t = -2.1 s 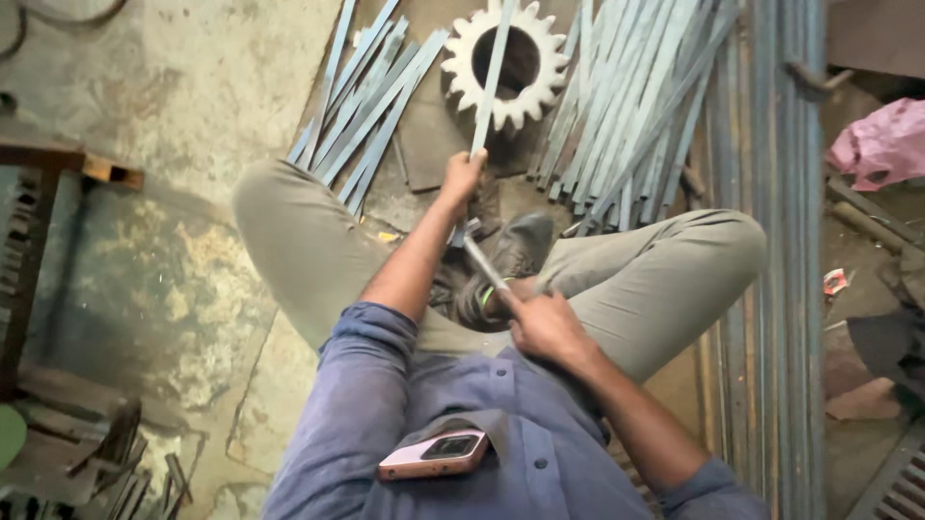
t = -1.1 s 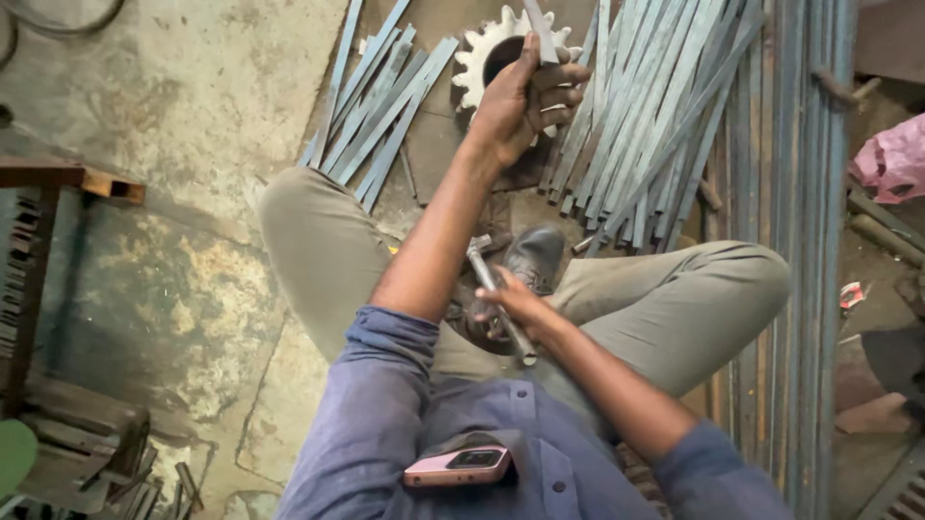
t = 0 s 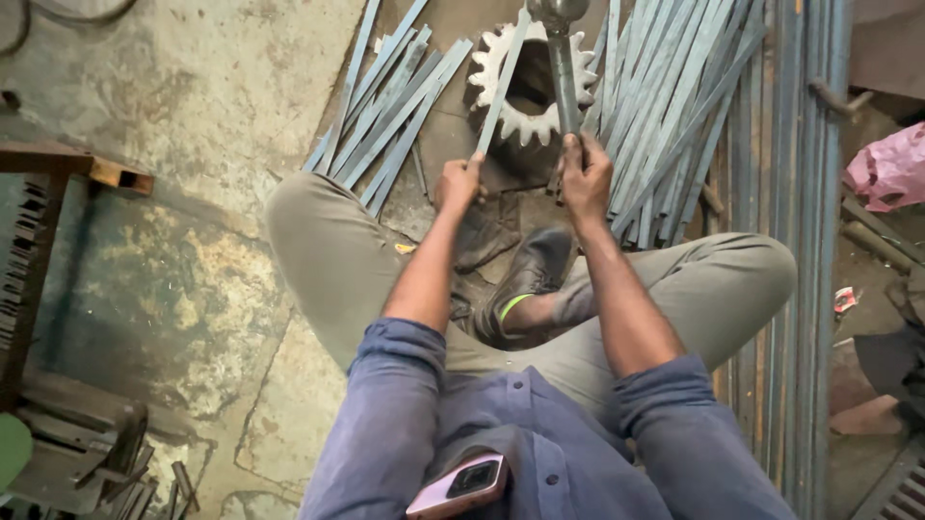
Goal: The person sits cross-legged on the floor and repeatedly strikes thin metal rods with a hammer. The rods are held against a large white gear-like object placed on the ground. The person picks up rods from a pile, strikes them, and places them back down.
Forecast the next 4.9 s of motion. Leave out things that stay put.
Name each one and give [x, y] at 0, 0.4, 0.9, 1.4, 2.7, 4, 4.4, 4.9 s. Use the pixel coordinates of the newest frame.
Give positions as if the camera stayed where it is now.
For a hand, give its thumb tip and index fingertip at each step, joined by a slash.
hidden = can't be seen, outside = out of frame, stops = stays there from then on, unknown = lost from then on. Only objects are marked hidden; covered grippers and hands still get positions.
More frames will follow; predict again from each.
metal-handled hammer: [564, 72] [547, 70] [528, 21] [571, 85] [568, 77] [581, 105] [596, 79] [574, 87]
thin flat metal strip: [503, 84] [487, 85] [475, 127] [488, 38] [490, 95] [523, 99] [498, 103] [495, 106]
left hand: [480, 152]/[478, 181] [464, 184]/[467, 211] [461, 225]/[452, 240] [467, 138]/[472, 151] [470, 184]/[478, 200] [518, 125]/[535, 151] [478, 190]/[483, 214] [475, 196]/[475, 216]
right hand: [568, 139]/[563, 151] [555, 124]/[548, 133] [536, 61]/[541, 66] [574, 117]/[583, 122] [572, 119]/[586, 116] [581, 147]/[575, 181] [596, 122]/[580, 155] [566, 133]/[572, 154]

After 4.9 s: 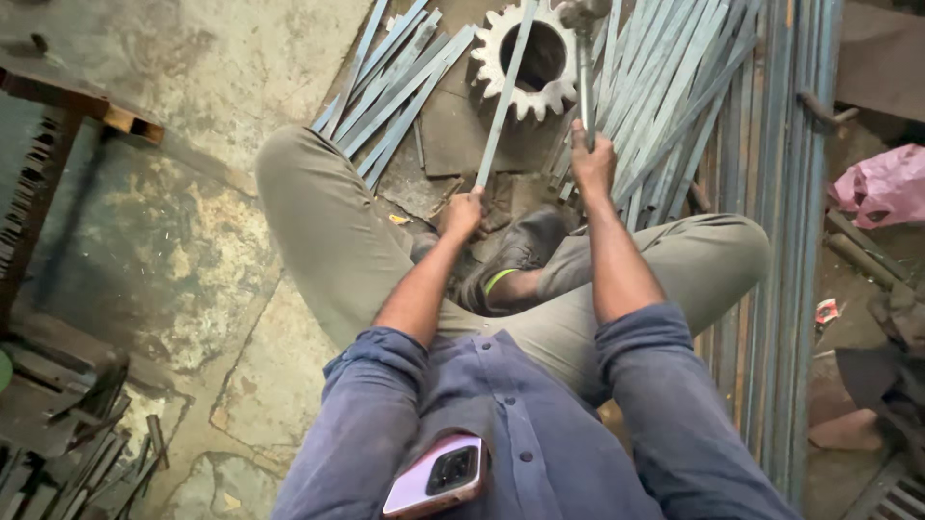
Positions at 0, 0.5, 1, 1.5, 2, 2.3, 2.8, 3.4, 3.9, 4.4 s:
metal-handled hammer: [585, 79] [584, 98] [589, 95] [588, 68] [579, 91] [586, 91] [583, 83] [598, 86] [638, 53] outside
thin flat metal strip: [506, 94] [537, 85] [561, 62] [509, 88] [504, 87] [523, 91] [562, 48] [514, 84] [519, 68] [508, 85]
left hand: [479, 181]/[477, 202] [529, 142]/[551, 152] [554, 83]/[583, 104] [484, 173]/[481, 190] [483, 178]/[483, 200] [504, 163]/[526, 176] [557, 78]/[591, 105] [491, 179]/[470, 188] [489, 148]/[486, 166] [481, 162]/[474, 181]
right hand: [574, 124]/[578, 147] [567, 149]/[579, 161] [575, 148]/[570, 156] [587, 111]/[575, 137] [582, 127]/[579, 160] [582, 130]/[575, 166] [578, 140]/[571, 160] [603, 120]/[583, 158] [619, 106]/[596, 119] [622, 28]/[597, 57]

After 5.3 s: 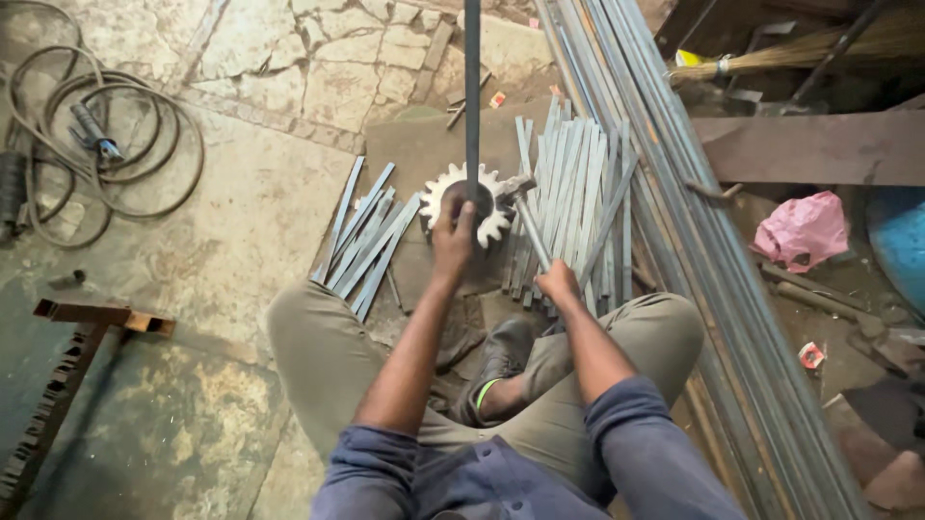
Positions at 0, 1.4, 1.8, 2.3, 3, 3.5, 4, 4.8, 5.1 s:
metal-handled hammer: [532, 231] [519, 218] [520, 223] [516, 228] [544, 236] [572, 208] [524, 214] [547, 185] [523, 217]
thin flat metal strip: [473, 94] [466, 241] [486, 222] [497, 214] [505, 234] [495, 208] [494, 231] [485, 249] [486, 255]
left hand: [467, 206]/[460, 194] [456, 317]/[460, 338] [486, 263]/[512, 266] [500, 238]/[524, 248] [510, 270]/[510, 273] [494, 262]/[492, 274] [488, 282]/[490, 301] [467, 315]/[464, 333] [466, 317]/[463, 337]
right hand: [534, 277]/[548, 269] [525, 266]/[536, 249] [522, 271]/[535, 267] [564, 253]/[558, 249] [529, 269]/[535, 271] [563, 242]/[552, 248] [536, 248]/[530, 269] [543, 226]/[536, 235] [524, 242]/[529, 262]

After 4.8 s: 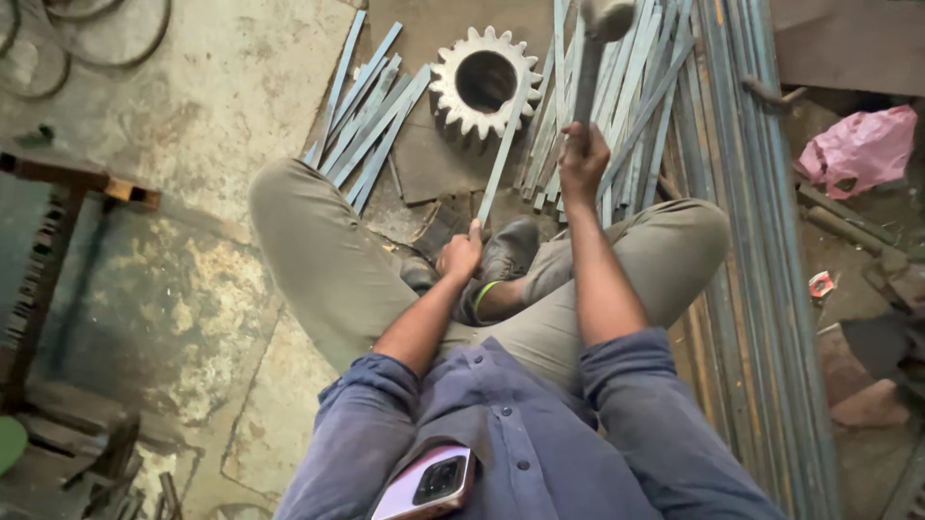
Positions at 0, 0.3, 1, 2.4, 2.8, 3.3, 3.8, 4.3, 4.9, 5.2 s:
metal-handled hammer: [588, 79] [550, 118] [526, 167] [525, 163] [522, 160] [519, 164] [517, 166] [506, 193] [516, 204] [520, 196]
thin flat metal strip: hidden hidden hidden [418, 154] [424, 71] [495, 96] [491, 94] [499, 57] [514, 13] [512, 14]
left hand: [475, 222]/[470, 242] [474, 225]/[468, 245] [586, 117]/[562, 103] [398, 174]/[384, 163] [417, 111]/[413, 104] [461, 164]/[458, 181] [466, 162]/[459, 175] [493, 98]/[511, 105] [518, 55]/[541, 59] [514, 46]/[561, 40]
right hand: [575, 130]/[564, 141] [548, 148]/[548, 172] [532, 167]/[512, 195] [534, 173]/[509, 206] [531, 169]/[505, 203] [529, 167]/[498, 199] [525, 168]/[496, 192] [516, 187]/[489, 210] [526, 196]/[496, 219] [529, 199]/[498, 224]

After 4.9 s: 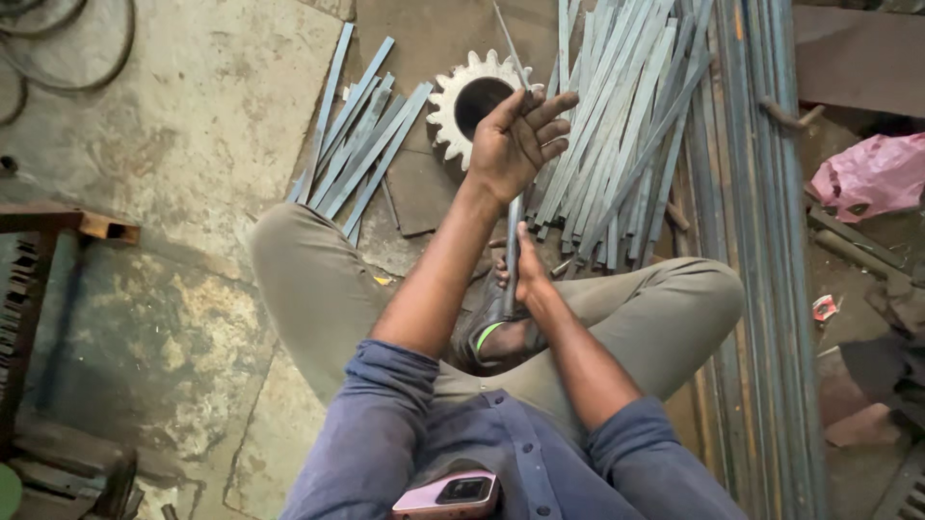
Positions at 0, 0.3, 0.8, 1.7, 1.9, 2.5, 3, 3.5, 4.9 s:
metal-handled hammer: [515, 231] [518, 223] [535, 181] [575, 86] [631, 20] [534, 137] [533, 149] [570, 93] [481, 247]
thin flat metal strip: [512, 51] [510, 53] [491, 97] [481, 131] [475, 151] [463, 151] [488, 45] [475, 138] hidden
left hand: [516, 93]/[541, 98] [513, 86]/[563, 79] [464, 198]/[456, 207] [464, 215]/[458, 230] [460, 237]/[451, 251] [451, 231]/[444, 244] [461, 156]/[450, 140] [456, 220]/[450, 237] [453, 158]/[435, 138]
right hand: [525, 223]/[494, 246] [527, 226]/[496, 251] [537, 214]/[521, 240] [577, 146]/[561, 163] [608, 77]/[582, 79] [534, 190]/[546, 181] [524, 207]/[537, 203] [555, 150]/[554, 167] [468, 287]/[480, 288]

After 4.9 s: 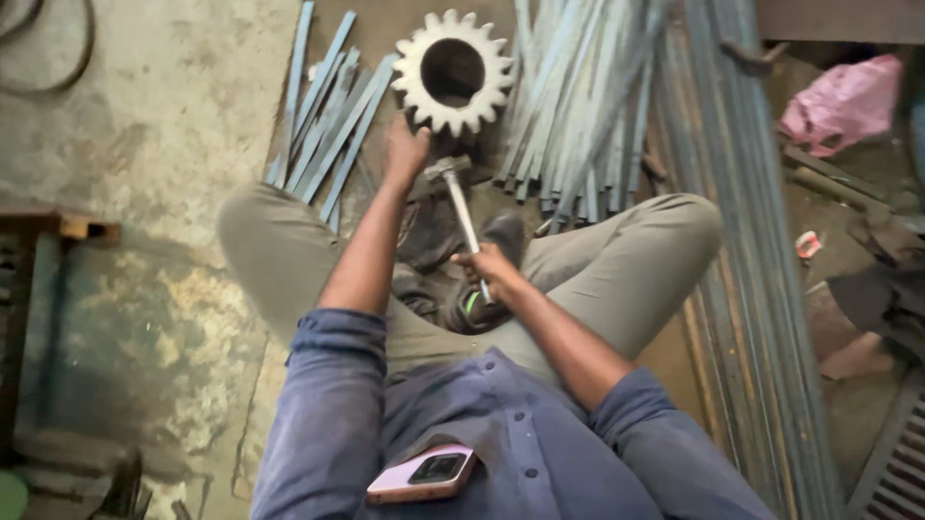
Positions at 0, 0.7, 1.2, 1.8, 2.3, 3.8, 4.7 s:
metal-handled hammer: [462, 217] [475, 229] [471, 234] [472, 229] [466, 247] [600, 125] [522, 127]
thin flat metal strip: hidden [386, 131] [379, 137] [458, 89] [461, 134] [487, 94] [475, 101]
left hand: [426, 129]/[406, 111] [376, 201]/[360, 192] [382, 193]/[357, 190] [435, 172]/[423, 166] [453, 192]/[465, 199] [480, 145]/[486, 167] [468, 168]/[475, 196]
right hand: [453, 258]/[466, 258] [464, 266]/[467, 263] [455, 264]/[459, 263] [453, 247]/[463, 251] [448, 250]/[450, 255] [576, 192]/[570, 178] [533, 171]/[544, 166]

